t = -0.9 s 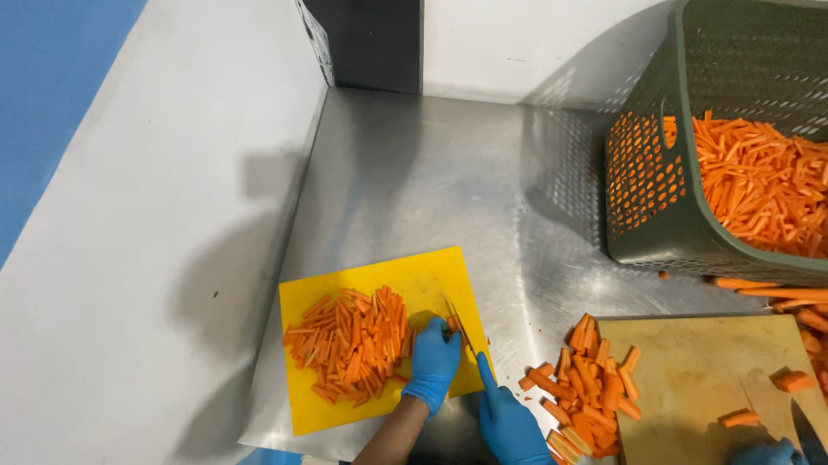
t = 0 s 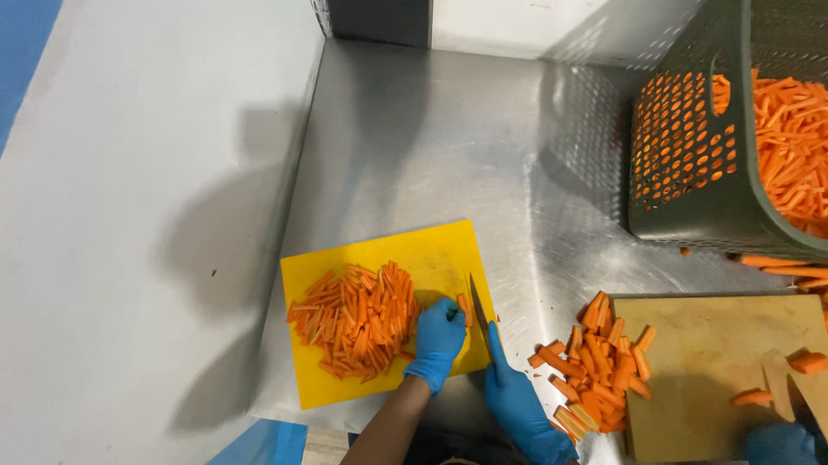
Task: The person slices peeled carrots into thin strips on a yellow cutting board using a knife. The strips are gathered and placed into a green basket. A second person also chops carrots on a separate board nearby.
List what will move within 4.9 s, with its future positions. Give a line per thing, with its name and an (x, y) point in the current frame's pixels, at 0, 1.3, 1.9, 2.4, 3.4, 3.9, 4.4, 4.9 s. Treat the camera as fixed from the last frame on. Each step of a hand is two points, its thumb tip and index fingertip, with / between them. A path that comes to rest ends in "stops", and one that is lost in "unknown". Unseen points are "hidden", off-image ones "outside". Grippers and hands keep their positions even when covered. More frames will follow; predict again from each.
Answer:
kitchen knife: (481, 314) (569, 275) (489, 304) (475, 327) (492, 325) (464, 323) (472, 327) (570, 261)
carrot piece: hidden (595, 298) (461, 311) (463, 310) (463, 316) (460, 319) (460, 318) hidden
left hand: (466, 303)/(460, 304) (427, 314)/(433, 283) (464, 311)/(453, 312) (469, 309)/(460, 309) (464, 316)/(456, 300) (464, 315)/(460, 318) (464, 315)/(458, 319) (469, 331)/(485, 305)
right hand: (491, 374)/(494, 329) (580, 292)/(586, 293) (494, 344)/(501, 311) (495, 382)/(493, 343) (501, 375)/(511, 334) (484, 386)/(482, 346) (479, 370)/(487, 336) (564, 285)/(589, 287)

